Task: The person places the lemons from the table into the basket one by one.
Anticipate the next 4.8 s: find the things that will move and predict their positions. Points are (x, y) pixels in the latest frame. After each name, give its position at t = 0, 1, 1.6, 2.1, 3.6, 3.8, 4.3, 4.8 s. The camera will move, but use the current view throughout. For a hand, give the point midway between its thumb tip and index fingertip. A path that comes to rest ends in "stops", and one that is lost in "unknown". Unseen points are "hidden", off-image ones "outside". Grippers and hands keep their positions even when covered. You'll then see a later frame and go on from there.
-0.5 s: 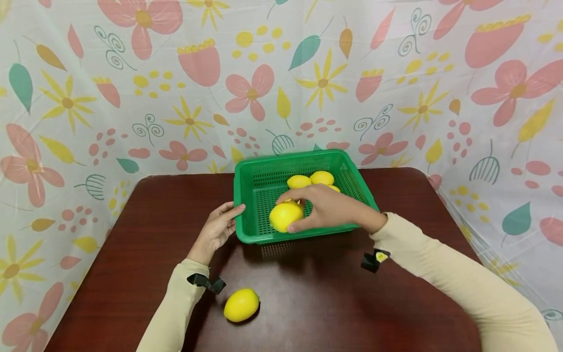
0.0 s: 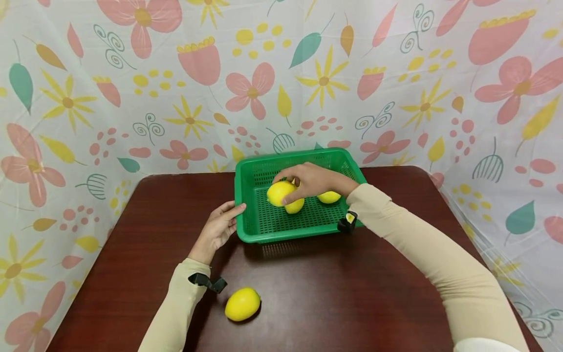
yellow lemon: (281, 194) (273, 184) (273, 185) stops
right hand: (286, 194) (279, 183) (279, 185) (277, 179) (254, 293) (250, 305) (245, 310) (245, 310)

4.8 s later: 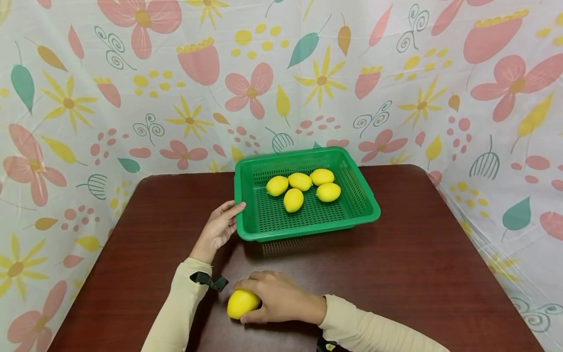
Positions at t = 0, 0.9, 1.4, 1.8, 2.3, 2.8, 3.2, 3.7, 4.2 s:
yellow lemon: (244, 303) (267, 265) (272, 232) (275, 211) (273, 198) (271, 196) (270, 199) (269, 203) (260, 204)
right hand: (245, 308) (268, 269) (275, 234) (277, 213) (277, 199) (276, 197) (275, 200) (274, 204) (274, 190)

